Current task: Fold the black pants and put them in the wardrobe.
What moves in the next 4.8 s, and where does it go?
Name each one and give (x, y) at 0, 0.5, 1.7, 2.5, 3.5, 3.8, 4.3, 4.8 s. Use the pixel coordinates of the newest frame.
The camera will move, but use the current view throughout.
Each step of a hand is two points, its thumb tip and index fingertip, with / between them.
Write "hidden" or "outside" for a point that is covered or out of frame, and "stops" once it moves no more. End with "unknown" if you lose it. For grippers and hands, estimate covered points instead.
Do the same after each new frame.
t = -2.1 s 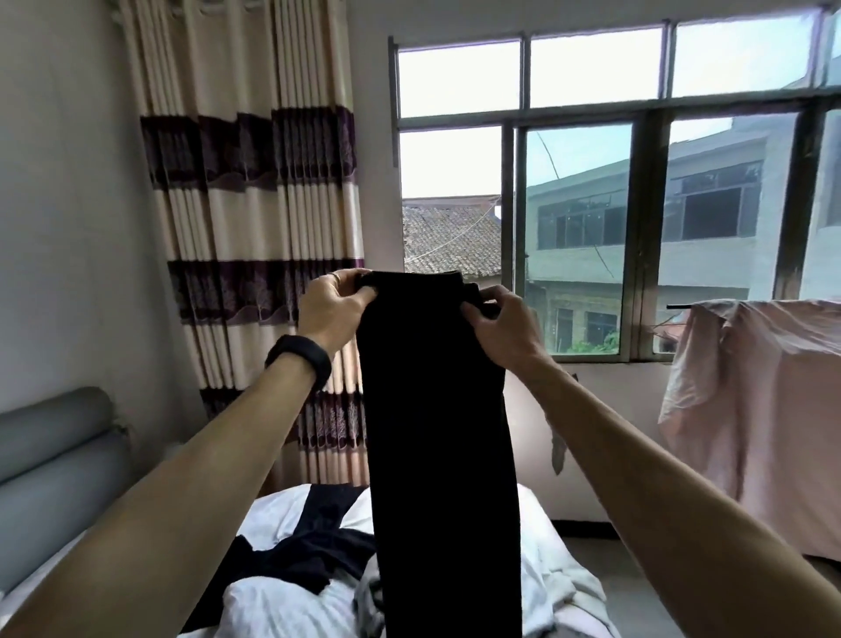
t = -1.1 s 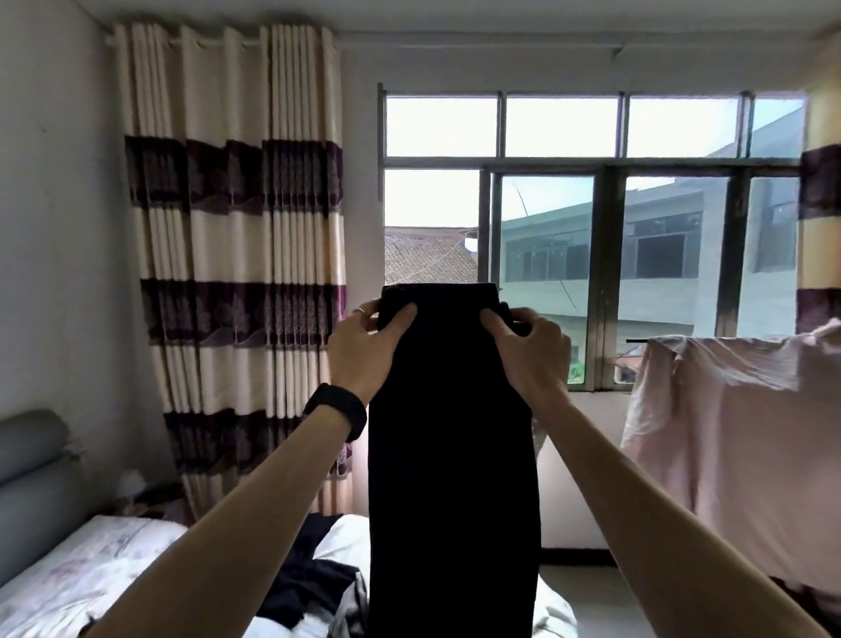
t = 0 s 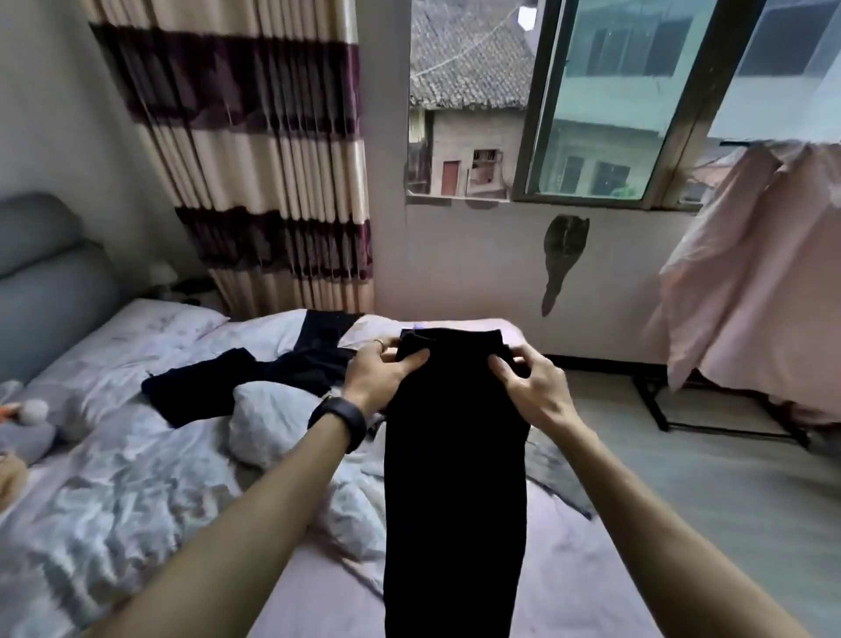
black pants: (455, 500) (422, 492) (434, 570) (437, 628) outside outside stops
left hand: (425, 357)/(415, 351) (418, 401)/(419, 397) outside outside outside outside outside outside
right hand: (490, 358)/(495, 359) (460, 408)/(467, 410) outside outside outside outside outside outside

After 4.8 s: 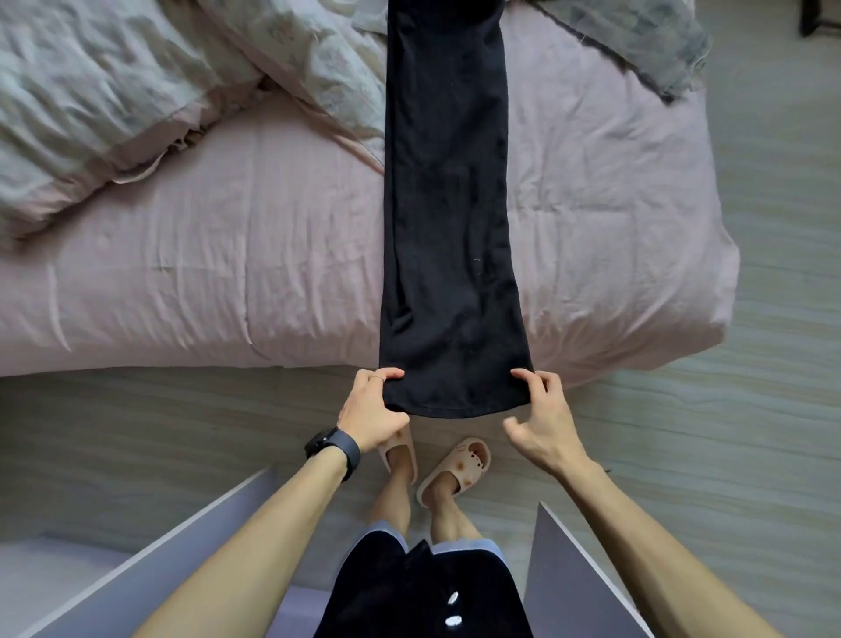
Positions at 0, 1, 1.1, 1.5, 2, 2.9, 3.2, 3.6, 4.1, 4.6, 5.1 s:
black pants: (448, 184) (452, 149) (458, 156) (467, 248) (475, 187) (444, 154) (444, 156) (443, 153) (449, 124) (458, 126) (457, 133)
left hand: (401, 413)/(404, 378) (361, 376)/(370, 363) (356, 389)/(372, 370) (359, 487)/(373, 469) (350, 248)/(396, 196) (379, 78)/(386, 79) (358, 93)/(361, 94) (360, 102)/(357, 96) (395, 33)/(394, 36) outside (427, 58)/(434, 27)
right hand: (512, 418)/(511, 376) (559, 367)/(542, 371) (568, 377)/(550, 379) (572, 497)/(539, 481) (620, 306)/(596, 279) (478, 129)/(489, 117) (455, 136)/(453, 124) (453, 92)/(476, 84) (495, 38)/(514, 31) (513, 14)/(528, 22) (480, 77)/(488, 47)

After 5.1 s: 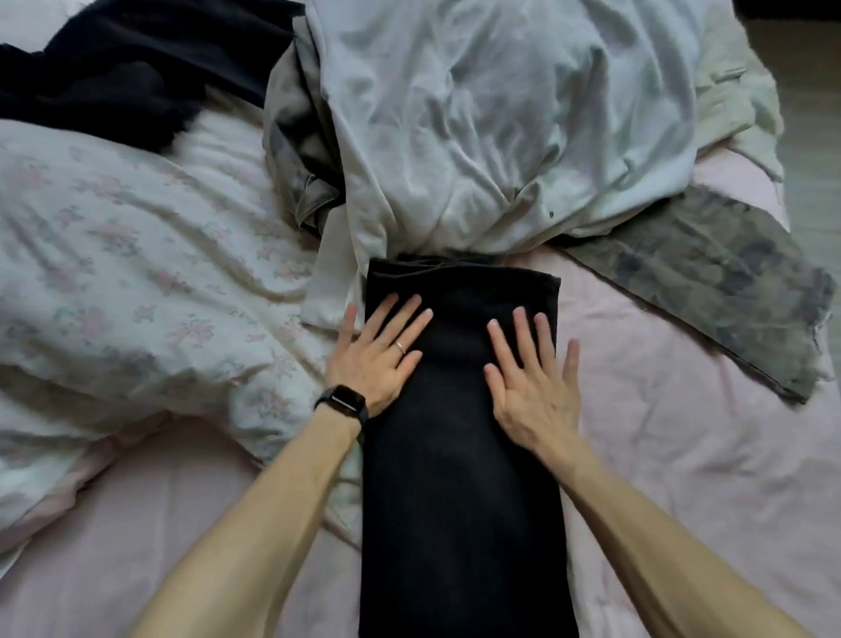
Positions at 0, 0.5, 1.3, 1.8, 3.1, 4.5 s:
black pants: (464, 454) (465, 439) (466, 430) (466, 430) (483, 514) (478, 497)
left hand: (412, 351)/(418, 307) (412, 510)/(413, 459) outside/(428, 575) outside/(425, 579) (401, 432)/(404, 416) (462, 491)/(456, 435)
right hand: (493, 372)/(501, 326) (493, 506)/(499, 456) outside/(502, 595) outside/(499, 590) (580, 460)/(583, 468) (481, 484)/(497, 436)

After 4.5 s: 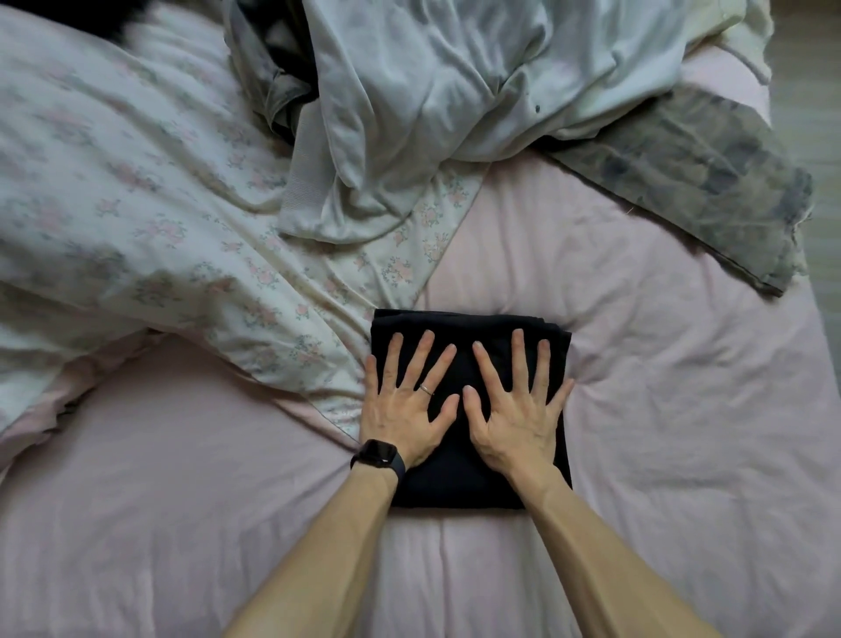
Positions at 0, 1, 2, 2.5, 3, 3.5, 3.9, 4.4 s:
black pants: (467, 410) (478, 422) (521, 460) hidden hidden hidden hidden hidden
left hand: (451, 398)/(443, 344) (458, 426)/(423, 363) (497, 470)/(465, 400) unknown
right hand: (469, 391)/(484, 344) (492, 418)/(537, 367) (555, 484)/(564, 417) unknown

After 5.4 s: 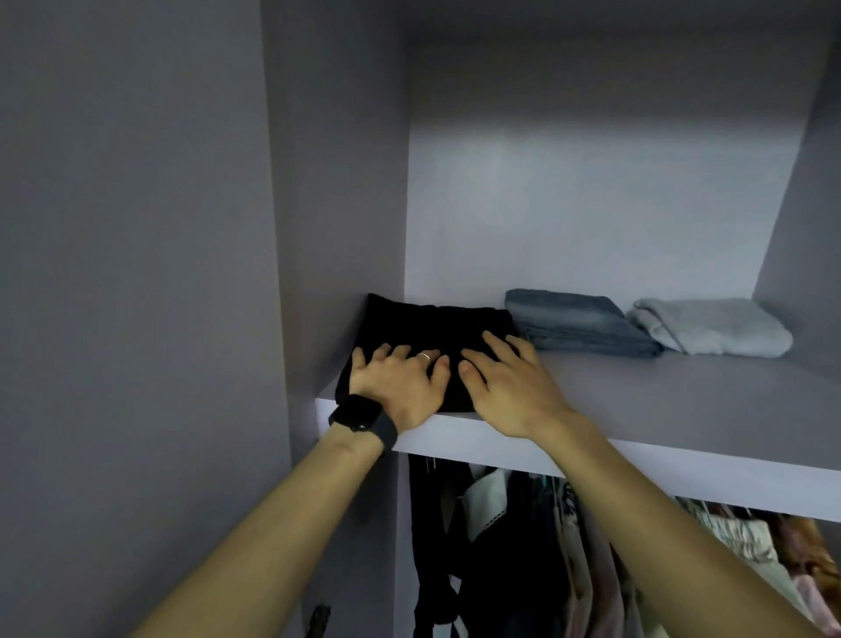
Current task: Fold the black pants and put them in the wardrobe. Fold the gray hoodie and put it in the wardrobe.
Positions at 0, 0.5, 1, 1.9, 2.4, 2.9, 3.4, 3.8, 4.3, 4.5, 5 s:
black pants: (434, 349) (448, 319) (447, 303) (452, 315) hidden hidden hidden hidden hidden hidden hidden
left hand: (442, 362)/(434, 348) (443, 335)/(437, 324) (442, 317)/(440, 310) (573, 414)/(563, 419) unknown
right hand: (464, 363)/(463, 346) (455, 337)/(460, 324) (459, 340)/(463, 315) (643, 466)/(652, 405) unknown

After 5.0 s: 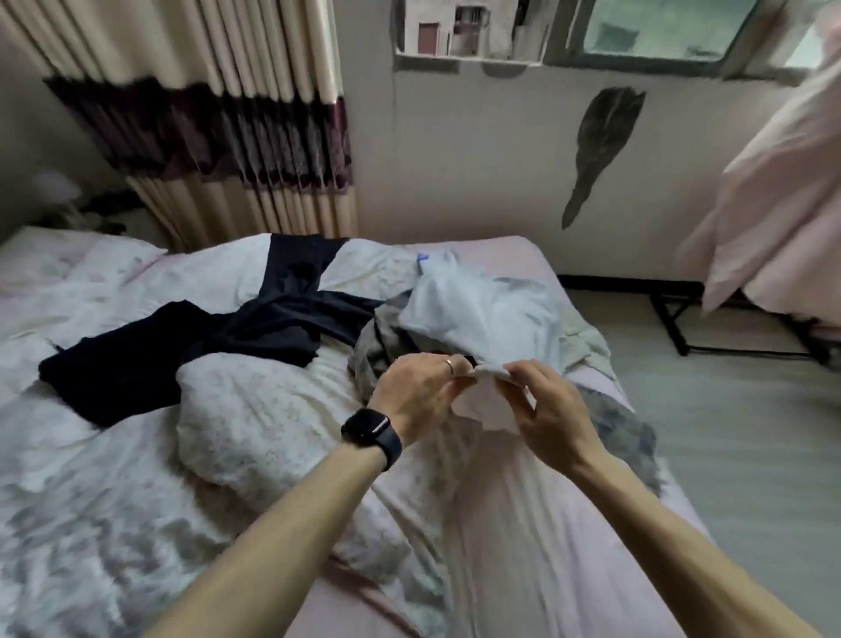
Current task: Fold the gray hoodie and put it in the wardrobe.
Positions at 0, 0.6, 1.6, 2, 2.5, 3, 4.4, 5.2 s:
light gray hoodie: (484, 335) (564, 400) (542, 607) (505, 546) (495, 542) (556, 561) (580, 575) outside
left hand: (471, 377)/(464, 371) outside outside (426, 633)/(422, 606) (432, 585)/(415, 559) (510, 545)/(482, 502) outside/(498, 598) outside
right hand: (503, 380)/(501, 377) (704, 438)/(738, 375) outside (477, 625)/(491, 566) (550, 516)/(546, 499) (697, 557)/(723, 547) outside outside

